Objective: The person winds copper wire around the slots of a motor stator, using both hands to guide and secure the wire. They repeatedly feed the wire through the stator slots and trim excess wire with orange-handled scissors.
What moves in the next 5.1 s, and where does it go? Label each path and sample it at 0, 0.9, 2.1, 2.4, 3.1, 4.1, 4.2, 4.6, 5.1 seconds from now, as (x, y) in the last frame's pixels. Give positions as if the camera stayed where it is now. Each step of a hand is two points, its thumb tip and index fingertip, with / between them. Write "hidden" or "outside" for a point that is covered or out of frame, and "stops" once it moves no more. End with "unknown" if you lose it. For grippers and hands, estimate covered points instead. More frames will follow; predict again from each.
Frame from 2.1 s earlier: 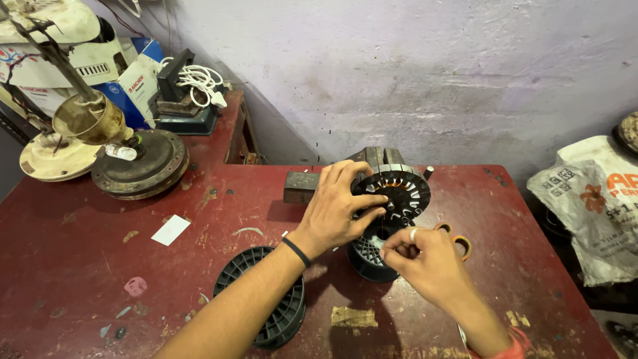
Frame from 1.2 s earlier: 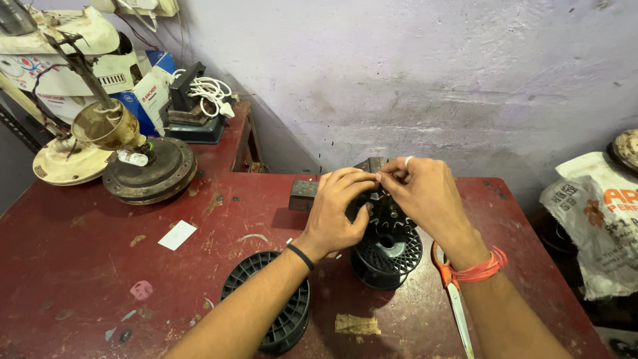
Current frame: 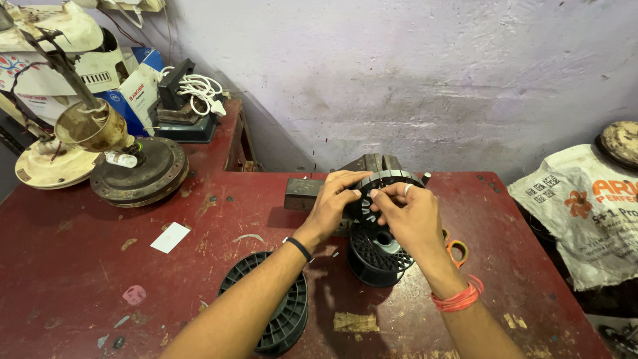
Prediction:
thin copper wire strand: (373, 193) (379, 202) (387, 204) (392, 225) (400, 228) (380, 196) (383, 195) (380, 242) (377, 293)
left hand: (356, 194)/(370, 175) (359, 174)/(369, 167) (365, 172)/(374, 177) (362, 173)/(372, 175) (380, 195)/(372, 171) (381, 201)/(373, 170) (383, 201)/(376, 170) (375, 205)/(373, 175) (373, 201)/(377, 174)
right hand: (375, 192)/(375, 198) (381, 200)/(379, 212) (392, 206)/(390, 216) (399, 231)/(400, 242) (403, 234)/(412, 220) (391, 198)/(394, 152) (391, 197)/(393, 152) (412, 204)/(441, 167) (410, 319)/(414, 316)

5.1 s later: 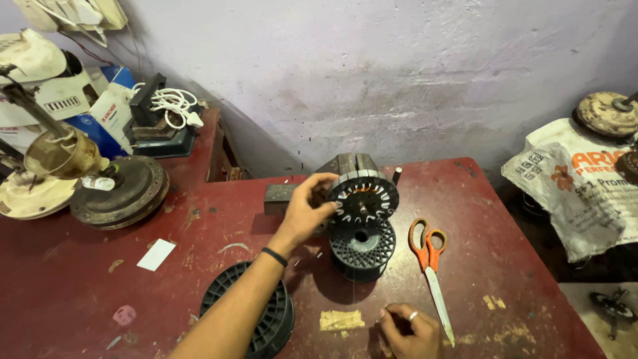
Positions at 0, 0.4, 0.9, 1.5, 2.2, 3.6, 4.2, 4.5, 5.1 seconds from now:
orange-handled scissors: (429, 269) (429, 269) (429, 269) (429, 269) (429, 269) (407, 252) (401, 246) (401, 255) (421, 261)
thin copper wire strand: (354, 291) (351, 287) (347, 286) hidden hidden (344, 278) stops
left hand: (336, 206)/(338, 179) (303, 182)/(312, 171) (280, 327)/(269, 281) (241, 309)/(236, 256) (240, 310)/(249, 281) (353, 182)/(351, 162) (352, 181)/(350, 162) (354, 184)/(351, 163) (367, 182)/(361, 157)
right hand: (385, 314)/(389, 310) (388, 308)/(391, 311) (389, 308)/(393, 313) (293, 319)/(291, 279) (439, 316)/(455, 297) (365, 202)/(367, 194) (361, 196)/(364, 191) (363, 203)/(365, 197) (381, 208)/(384, 203)

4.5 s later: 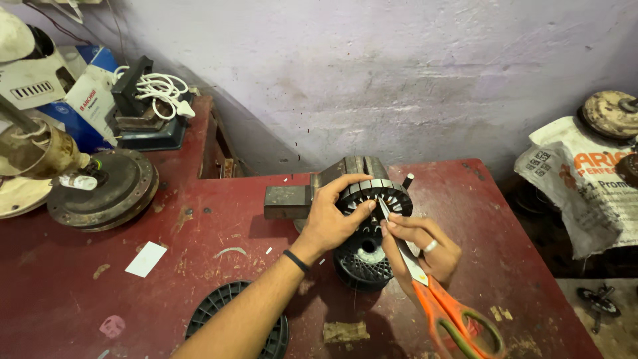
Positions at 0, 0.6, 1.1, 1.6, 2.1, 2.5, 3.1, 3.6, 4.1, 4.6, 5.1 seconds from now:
orange-handled scissors: (424, 284) (445, 290) (433, 279) (429, 282) (436, 269) (454, 283) (435, 287) (449, 292) (435, 277) (436, 270) (436, 283)
left hand: (374, 204)/(371, 179) (389, 203)/(382, 172) (388, 205)/(382, 180) (388, 207)/(383, 182) (386, 205)/(381, 183) (385, 208)/(383, 182) (381, 208)/(378, 183) (386, 207)/(380, 185) (388, 205)/(383, 181) (385, 208)/(385, 182) (375, 212)/(373, 184)
right hand: (385, 229)/(390, 223) (404, 233)/(410, 230) (397, 227)/(402, 222) (396, 230)/(400, 224) (398, 222)/(402, 217) (409, 229)/(414, 225) (394, 234)/(399, 231) (410, 239)/(414, 235) (397, 224)/(401, 219) (395, 225)/(400, 218) (393, 232)/(397, 226)

